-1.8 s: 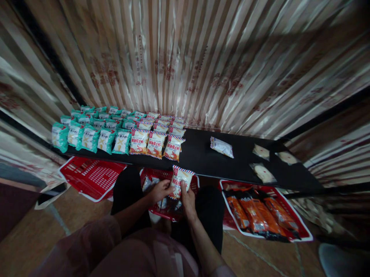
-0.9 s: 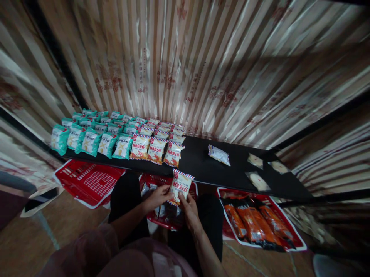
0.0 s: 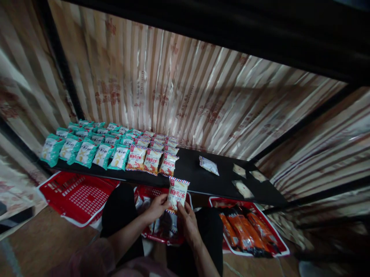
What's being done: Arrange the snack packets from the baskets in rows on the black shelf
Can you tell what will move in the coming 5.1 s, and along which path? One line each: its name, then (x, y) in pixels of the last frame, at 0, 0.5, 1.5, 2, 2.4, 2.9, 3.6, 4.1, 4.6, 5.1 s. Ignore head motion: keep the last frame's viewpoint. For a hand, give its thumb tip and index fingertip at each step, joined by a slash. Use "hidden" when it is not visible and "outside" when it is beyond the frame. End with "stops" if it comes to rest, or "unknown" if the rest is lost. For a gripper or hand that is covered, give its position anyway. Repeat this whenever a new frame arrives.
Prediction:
white and orange snack packet with striped edges: (177, 195) (181, 192) (194, 174) (190, 160) (195, 156) (190, 152) (185, 148) stops
left hand: (173, 204)/(173, 198) (176, 201)/(178, 195) (189, 181)/(189, 176) (186, 165)/(186, 162) (192, 160)/(191, 158) (187, 155)/(185, 154) (186, 156)/(184, 152) (187, 155)/(185, 152) (191, 158)/(190, 156) (192, 178)/(195, 178)
right hand: (180, 203)/(176, 199) (185, 200)/(183, 198) (199, 179)/(195, 178) (196, 163)/(192, 163) (200, 159)/(197, 160) (194, 155)/(193, 155) (189, 152)/(188, 151) (188, 153)/(188, 149) (191, 158)/(189, 156) (192, 177)/(189, 173)

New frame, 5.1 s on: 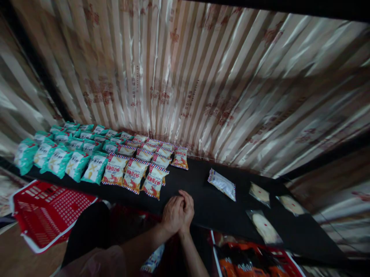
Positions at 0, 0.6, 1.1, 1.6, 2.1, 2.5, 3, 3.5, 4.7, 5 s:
white and orange snack packet with striped edges: hidden (147, 232) (144, 237) (150, 241) (148, 244) (145, 249) (147, 258) (152, 262) (155, 256) (154, 255)
left hand: (180, 203)/(186, 203) (137, 248)/(143, 236) (134, 254)/(140, 249) unknown
right hand: (181, 201)/(179, 194) (152, 245)/(153, 234) (153, 247)/(154, 237) (151, 247)/(154, 239) (147, 255)/(155, 245) (153, 249)/(153, 245) (154, 254)/(154, 251) (155, 261)/(157, 256) (154, 252)/(159, 257) (153, 251)/(159, 255)

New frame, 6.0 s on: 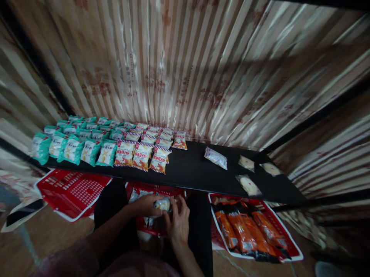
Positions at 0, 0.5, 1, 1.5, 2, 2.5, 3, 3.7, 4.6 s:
white and orange snack packet with striped edges: (162, 205) (165, 206) (166, 204) (174, 197) (179, 193) (179, 188) (184, 185) (187, 176) (187, 166)
left hand: (161, 213)/(165, 200) (164, 210)/(169, 204) (169, 201)/(165, 202) (172, 191)/(171, 184) (178, 183)/(176, 185) (178, 178)/(176, 180) (182, 176)/(181, 178) (183, 180)/(182, 175) (180, 172)/(180, 168)
right hand: (167, 210)/(171, 198) (166, 214)/(164, 195) (170, 209)/(168, 196) (179, 200)/(176, 193) (185, 194)/(180, 190) (187, 190)/(182, 186) (188, 187)/(185, 184) (191, 180)/(188, 177) (188, 170)/(187, 169)

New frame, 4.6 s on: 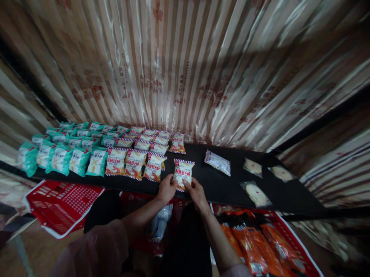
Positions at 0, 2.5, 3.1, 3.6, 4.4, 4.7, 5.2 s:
white and orange snack packet with striped edges: (183, 175) (176, 148) (176, 149) (175, 150) stops
white and orange snack packet with striped edges: (161, 222) (161, 222) (161, 222) (161, 222) (161, 222) (161, 219) (161, 213)
left hand: (176, 181)/(176, 176) (174, 165)/(173, 156) (175, 168)/(176, 157) (174, 168)/(177, 156) (179, 178)/(184, 180) (171, 200)/(177, 198) (142, 232)/(145, 234)
right hand: (183, 180)/(183, 177) (177, 153)/(182, 149) (184, 150)/(185, 149) (183, 151)/(181, 151) (187, 169)/(184, 166) (175, 190)/(171, 187) (151, 223)/(150, 225)

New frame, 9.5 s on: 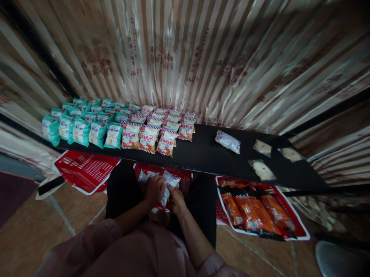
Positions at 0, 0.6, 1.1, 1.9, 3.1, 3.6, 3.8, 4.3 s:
white and orange snack packet with striped edges: (167, 189) (168, 186) (164, 182) (162, 185) (180, 178) (186, 174) (186, 172) (186, 167)
left hand: (164, 183)/(168, 181) (165, 200)/(166, 181) unknown
right hand: (167, 183)/(169, 187) (169, 183)/(169, 186) (167, 188)/(172, 181) (168, 189)/(174, 177) (183, 184)/(180, 178) (190, 178)/(186, 174) (191, 177)/(188, 172) (189, 175)/(188, 169)

